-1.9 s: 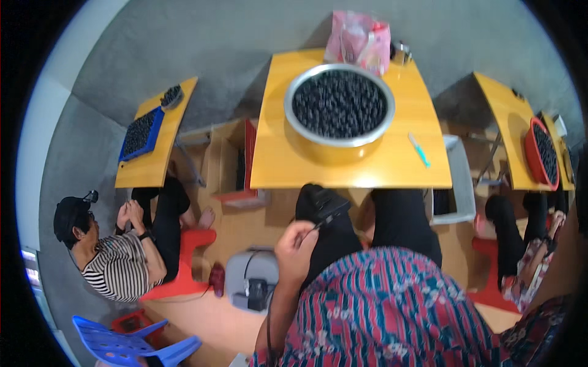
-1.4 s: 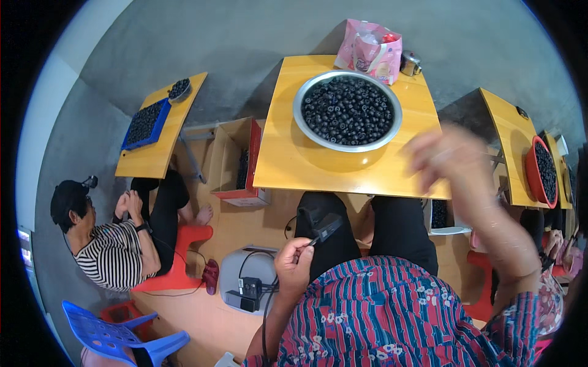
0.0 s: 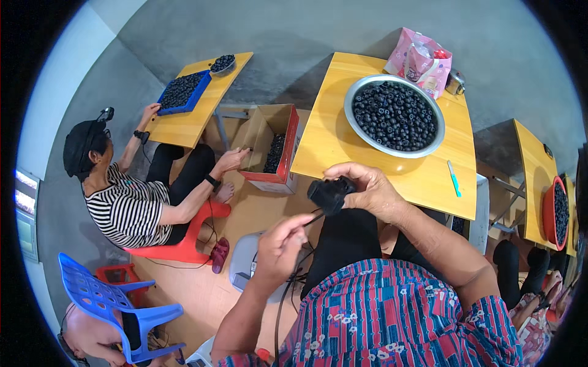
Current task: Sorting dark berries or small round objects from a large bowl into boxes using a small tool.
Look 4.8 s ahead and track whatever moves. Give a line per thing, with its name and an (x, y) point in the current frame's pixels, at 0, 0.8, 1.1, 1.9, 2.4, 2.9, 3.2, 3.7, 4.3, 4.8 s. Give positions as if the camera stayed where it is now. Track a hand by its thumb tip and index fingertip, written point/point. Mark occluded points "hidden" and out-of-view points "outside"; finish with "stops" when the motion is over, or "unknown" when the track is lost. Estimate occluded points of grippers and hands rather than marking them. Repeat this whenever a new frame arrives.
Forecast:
black wrist camera with strap and cable: (331, 195) (349, 193) (334, 163) (334, 170) (322, 184) (287, 220) (304, 206) (253, 226) (305, 196) (299, 217)
left hand: (297, 235)/(305, 224) (345, 216)/(368, 192) (345, 182)/(353, 150) (328, 179)/(340, 149) (326, 185)/(325, 142) (305, 193)/(243, 127) (358, 205)/(262, 112) (299, 305)/(235, 75) (341, 88)/(242, 57) (357, 75)/(312, 37)
right hand: (337, 205)/(328, 173) (346, 208)/(332, 174) (352, 195)/(350, 156) (341, 189)/(339, 185) (333, 210)/(325, 206) (318, 236)/(308, 227) (325, 237)/(312, 228) (327, 258)/(310, 245) (336, 235)/(322, 219) (326, 250)/(317, 237)

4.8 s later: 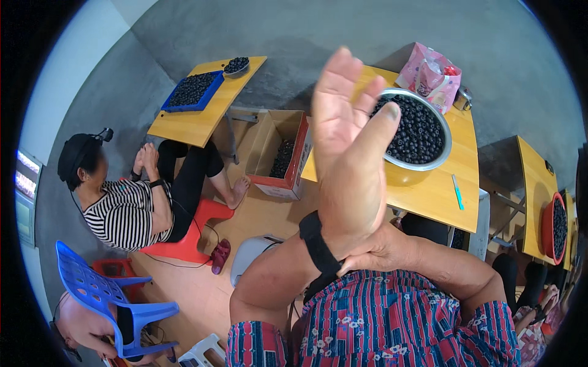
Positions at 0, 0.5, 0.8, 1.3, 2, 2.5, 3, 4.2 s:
black wrist camera with strap and cable: (320, 250) (334, 226) (337, 230) (318, 242) (302, 226) (316, 239) (314, 240) (283, 278)
left hand: (396, 111)/(346, 56) (391, 144)/(402, 127) (385, 161)/(394, 151) (377, 188)/(383, 179) (322, 133)/(320, 124) (345, 139)/(342, 132) (371, 172)/(375, 167) (348, 246)/(354, 247)
right hand: (339, 274)/(331, 261) (343, 252)/(337, 251) (345, 255)/(332, 246) (331, 249)/(313, 237) (338, 238)/(333, 219) (322, 251)/(311, 237) (316, 259)/(310, 253) (457, 272)/(450, 279)

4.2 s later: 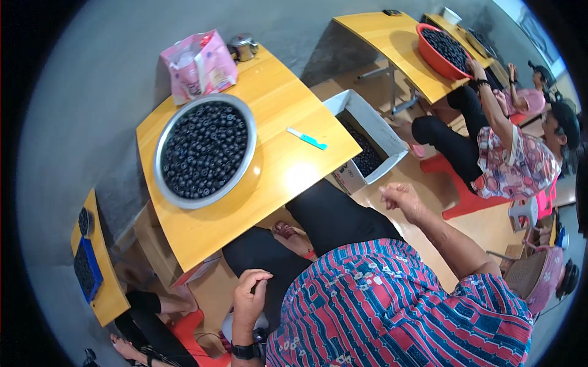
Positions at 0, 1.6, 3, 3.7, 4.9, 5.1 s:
black wrist camera with strap and cable: (250, 350) (243, 347) (256, 339) (253, 341) stops
right hand: (381, 190)/(381, 200) (428, 285)/(430, 284) (406, 240)/(406, 238) (433, 259)/(434, 262) (432, 257)/(424, 270) (438, 268)/(434, 286)

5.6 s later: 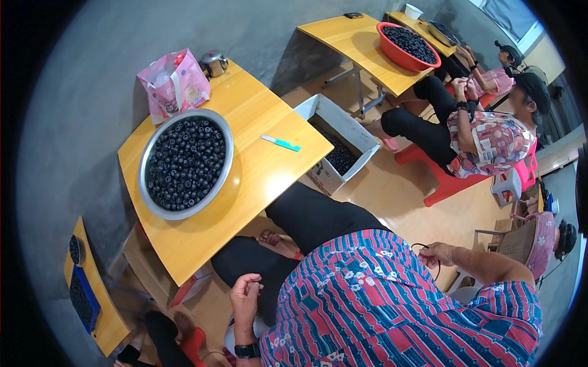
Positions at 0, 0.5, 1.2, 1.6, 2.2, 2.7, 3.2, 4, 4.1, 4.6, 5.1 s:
black wrist camera with strap and cable: (249, 350) (248, 349) (248, 350) (249, 350) (245, 349) (243, 351) (247, 359) hidden hidden hidden outside
black wrist camera with strap and cable: hidden hidden hidden hidden hidden (421, 144) (439, 217) (435, 173) (441, 167) (466, 130) hidden
left hand: (255, 283)/(258, 276) (255, 282)/(258, 276) (258, 284)/(258, 276) (258, 284)/(257, 276) (255, 283)/(255, 275) (254, 284)/(254, 276) (249, 291)/(249, 287) (265, 315)/(266, 313) (267, 311)/(268, 309) (277, 300)/(278, 299) (284, 344)/(288, 344)
right hand: (419, 251)/(417, 262) (429, 268)/(421, 271) (425, 274)/(423, 279) (420, 278)/(418, 285) (431, 222)/(435, 220) (453, 177)/(452, 179) (469, 177)/(469, 170) (508, 148)/(500, 140) (513, 141)/(504, 133) (501, 94)/(494, 86) (455, 104)/(446, 95)

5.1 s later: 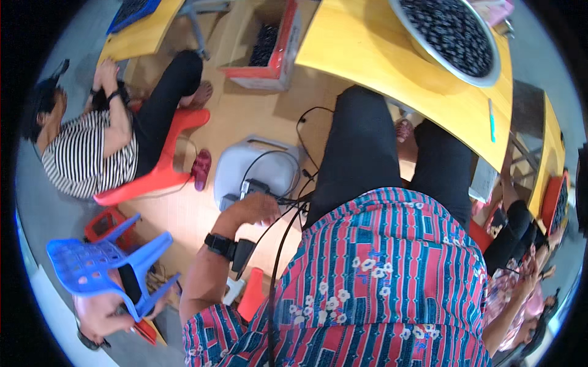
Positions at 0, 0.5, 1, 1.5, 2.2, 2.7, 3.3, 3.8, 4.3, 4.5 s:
black wrist camera with strap and cable: (233, 250) (236, 244) (239, 226) (255, 226) (296, 205) (265, 234) (252, 243) (237, 228) (350, 230) (380, 241)
black wrist camera with strap and cable: hidden hidden hidden hidden hidden hidden hidden (555, 189) (525, 177) (540, 180)
left hand: (275, 214)/(275, 217) (264, 180)/(268, 176) (289, 135)/(298, 126) (304, 164)/(306, 160) (316, 186)/(329, 179) (306, 191)/(305, 187) (284, 211)/(283, 209) (288, 167)/(296, 157) (466, 207)/(474, 188) (489, 176)/(492, 178)
right hand: (531, 269)/(535, 258) (557, 257)/(556, 244) (566, 256)/(566, 245) (554, 262)/(554, 254) (558, 283)/(563, 278) unknown

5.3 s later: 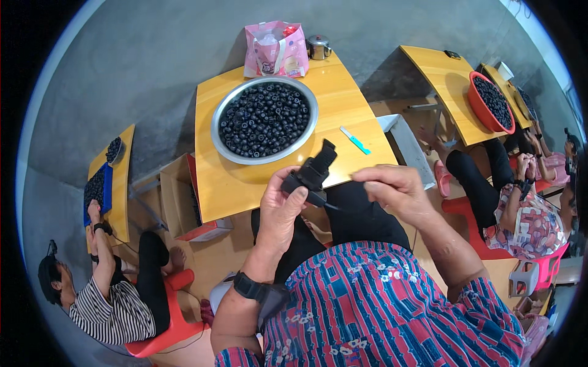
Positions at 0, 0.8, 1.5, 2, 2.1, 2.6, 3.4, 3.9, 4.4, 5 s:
black wrist camera with strap and cable: (264, 295) (262, 300) (271, 297) (272, 295) (272, 294) (272, 304) (270, 316) (271, 313) (269, 317) (275, 321)
black wrist camera with strap and cable: (309, 178) (304, 177) (313, 174) (312, 171) (311, 171) (310, 180) (303, 192) (321, 179) (329, 188) (300, 176)
left hand: (304, 186)/(297, 168) (305, 189)/(295, 169) (317, 191)/(305, 171) (314, 193)/(301, 159) (307, 190)/(297, 157) (310, 186)/(300, 179) (315, 203)/(301, 197) (329, 194)/(314, 179) (334, 209)/(323, 198) (315, 203)/(305, 198)
right hand: (369, 190)/(355, 179) (319, 163)/(313, 140) (321, 162)/(310, 140) (317, 186)/(300, 165) (317, 195)/(299, 163) (311, 165)/(292, 132) (293, 201)/(261, 162) (311, 149)/(305, 104) (301, 176)/(284, 130) (283, 194)/(262, 165)

